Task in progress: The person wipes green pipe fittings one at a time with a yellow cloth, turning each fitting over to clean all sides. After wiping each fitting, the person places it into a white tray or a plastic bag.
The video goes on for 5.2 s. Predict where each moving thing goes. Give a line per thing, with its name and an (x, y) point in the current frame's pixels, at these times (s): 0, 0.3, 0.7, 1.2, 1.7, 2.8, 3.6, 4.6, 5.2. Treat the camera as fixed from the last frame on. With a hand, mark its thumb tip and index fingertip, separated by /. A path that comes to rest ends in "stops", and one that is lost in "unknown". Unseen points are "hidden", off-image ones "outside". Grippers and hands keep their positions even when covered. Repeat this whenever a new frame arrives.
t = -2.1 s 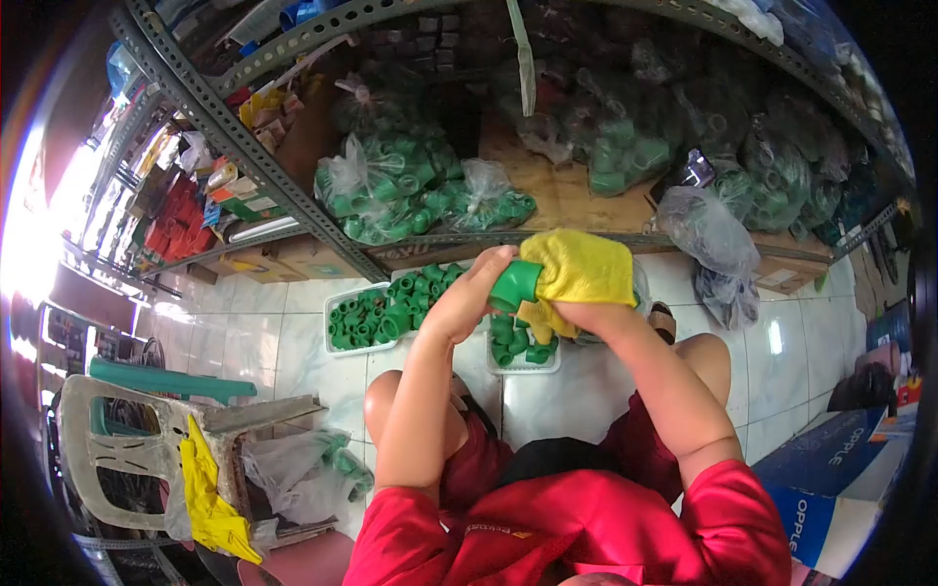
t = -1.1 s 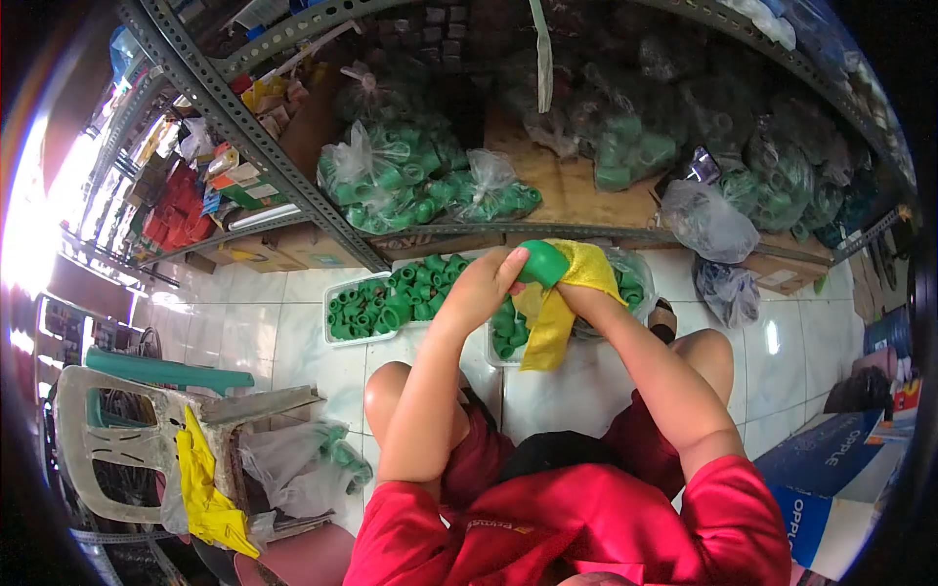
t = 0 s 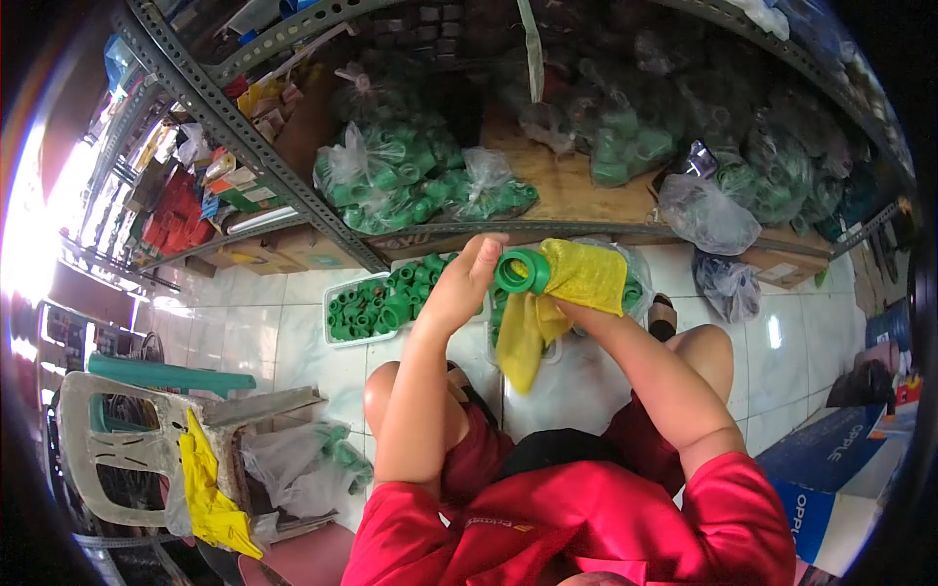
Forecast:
yellow cloth: (569, 287) (578, 275) (547, 351) (576, 276) (550, 293) (579, 279) (560, 304) (580, 253) (595, 259)
green pipe elbow fitting: (522, 271) (522, 277) (542, 267) (526, 273) (525, 255) (530, 291) (523, 286) (495, 240) (486, 226)
left hand: (498, 245)/(509, 246) (508, 248)/(506, 261) (525, 267)/(529, 243) (521, 248)/(517, 253) (522, 275)/(513, 212) (522, 248)/(517, 242) (510, 248)/(510, 259) (484, 239)/(473, 212) (451, 224)/(474, 195)
right hand: (536, 278)/(539, 265) (536, 275)/(547, 266) (539, 264)/(525, 268) (533, 270)/(543, 259) (534, 265)/(536, 249) (542, 299)/(544, 272) (524, 286)/(535, 283) (546, 255)/(550, 237) (637, 207)/(596, 195)

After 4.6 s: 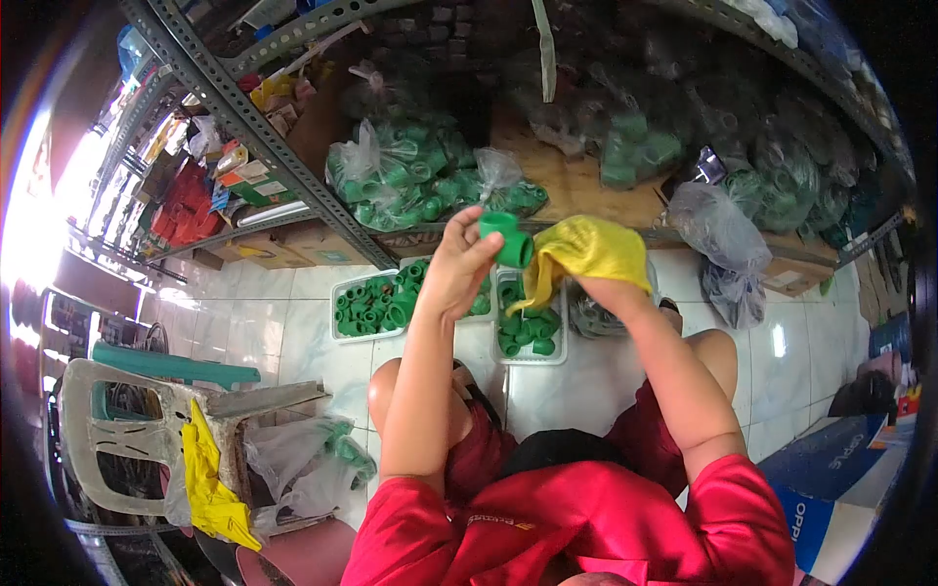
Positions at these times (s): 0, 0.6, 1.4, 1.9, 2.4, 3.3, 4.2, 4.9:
yellow cloth: (589, 253) (604, 259) (654, 238) (595, 250) (465, 263) (409, 280) (499, 272) (505, 286)
green pipe elbow fitting: hidden hidden hidden hidden hidden hidden (524, 230) (496, 233)
left hand: (495, 237)/(485, 210) (463, 222)/(486, 193) (523, 280)/(514, 262) (567, 300)/(573, 284) (464, 229)/(450, 214) (464, 247)/(449, 242) (489, 236)/(509, 231) (462, 214)/(497, 215)
right hand: (556, 255)/(560, 237) (646, 209)/(606, 197) (703, 207)/(661, 190) (657, 203)/(612, 193) (608, 263)/(595, 256) (605, 262)/(610, 261) (527, 256)/(524, 258) (550, 253)/(531, 260)

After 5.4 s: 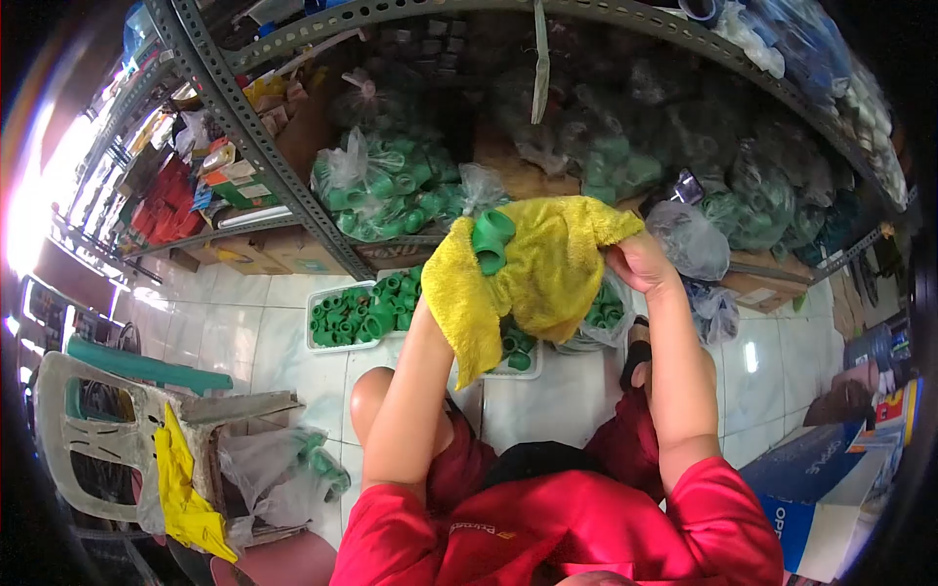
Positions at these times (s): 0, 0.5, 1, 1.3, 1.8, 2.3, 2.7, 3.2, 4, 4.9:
yellow cloth: (531, 272) (537, 290) (524, 278) (528, 295) (523, 293) (520, 295) (515, 289) (523, 289) (528, 280) (539, 291)
green pipe elbow fitting: (491, 240) (521, 259) (523, 246) (522, 268) (517, 262) (509, 263) (521, 252) (519, 254) (526, 249) (554, 236)
left hand: (469, 227)/(496, 227) (507, 241)/(527, 234) (528, 272)/(520, 243) (513, 259)/(525, 248) (517, 263)/(517, 242) (501, 251)/(516, 238) (525, 275)/(512, 248) (510, 252)/(511, 234) (519, 260)/(517, 242) (503, 267)/(506, 249)
right hand: (611, 221)/(590, 208) (570, 255)/(567, 229) (534, 282)/(530, 248) (537, 287)/(532, 253) (536, 281)/(534, 253) (539, 276)/(536, 243) (522, 280)/(522, 243) (530, 276)/(530, 228) (531, 274)/(533, 238) (581, 232)/(549, 227)

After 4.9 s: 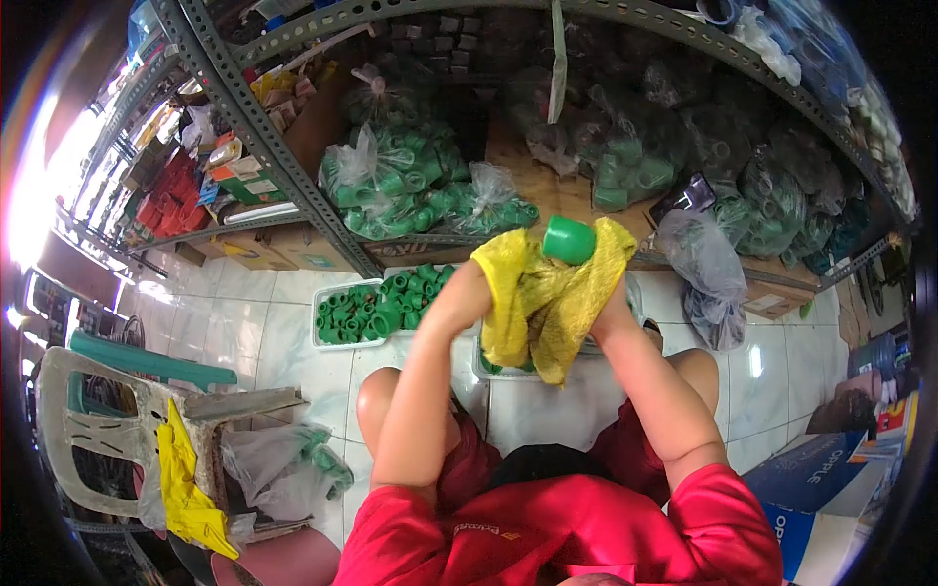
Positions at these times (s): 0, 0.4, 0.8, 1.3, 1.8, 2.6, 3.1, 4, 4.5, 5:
yellow cloth: (551, 296) (570, 304) (561, 284) (588, 263) (578, 244) (579, 258) (603, 275) (575, 265) (578, 262) (618, 261)
green pipe elbow fitting: (567, 240) (553, 248) (528, 234) (568, 256) (564, 248) (562, 246) (579, 259) (550, 248) (548, 253) (485, 234)
left hand: (515, 270)/(517, 252) (542, 277)/(529, 222) (522, 252)/(503, 207) (562, 292)/(563, 258) (555, 292)/(559, 257) (570, 290)/(545, 261) (555, 284)/(552, 244) (540, 276)/(529, 223) (556, 276)/(512, 213) (441, 226)/(487, 208)
right hand: (595, 237)/(563, 231) (580, 239)/(554, 241) (546, 283)/(550, 249) (588, 238)/(571, 236) (580, 240)/(572, 230) (565, 263)/(567, 241) (625, 230)/(591, 211) (582, 244)/(557, 234) (589, 231)/(571, 220) (608, 234)/(624, 202)

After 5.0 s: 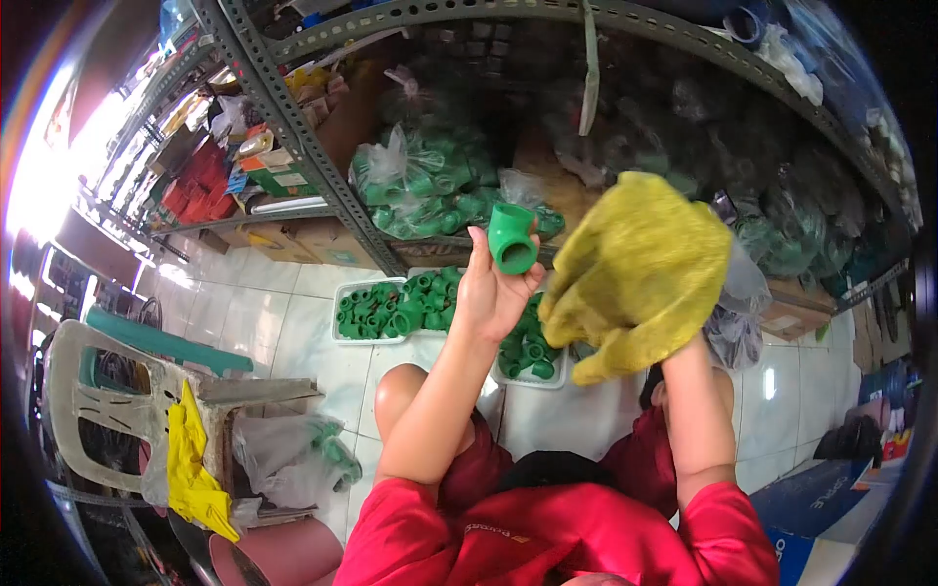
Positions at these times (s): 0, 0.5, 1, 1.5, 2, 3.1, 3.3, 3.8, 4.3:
yellow cloth: (639, 272) (557, 306) (552, 369) (559, 326) (536, 365) (566, 299) (575, 303) (571, 333) (560, 350)
green pipe elbow fitting: (511, 239) (539, 297) (566, 295) (552, 295) (547, 304) (545, 283) (557, 275) (541, 290) (554, 279)
left hand: (470, 228)/(515, 214) (522, 251)/(526, 264) (552, 264)/(555, 252) (551, 271)/(545, 266) (529, 260)/(560, 244) (537, 260)/(539, 267) (553, 266)/(559, 247) (525, 247)/(534, 260) (545, 294)/(552, 252)
right hand: (631, 246)/(648, 215) (555, 304)/(549, 272) (556, 289)/(542, 286) (552, 309)/(551, 311) (549, 304)/(547, 294) (559, 303)/(565, 291) (552, 301)/(557, 289) (567, 288)/(570, 269) (571, 279)/(557, 279)

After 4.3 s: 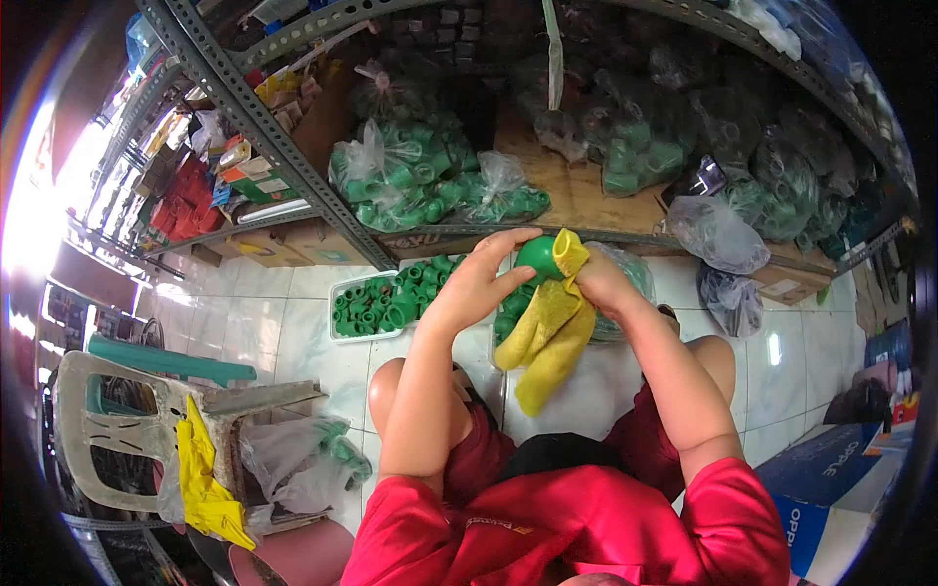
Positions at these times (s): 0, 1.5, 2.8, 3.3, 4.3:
yellow cloth: (551, 330) (551, 302) (543, 291) (524, 343) (553, 280)
green pipe elbow fitting: (538, 258) (539, 258) (528, 284) (521, 270) (529, 268)
left hand: (529, 274)/(532, 230) (528, 239)/(529, 238) (530, 240)/(526, 256) (510, 224)/(523, 239) (527, 248)/(522, 257)
right hand: (555, 257)/(542, 258) (537, 269)/(534, 266) (535, 287)/(536, 283) (529, 285)/(532, 280) (549, 279)/(556, 268)

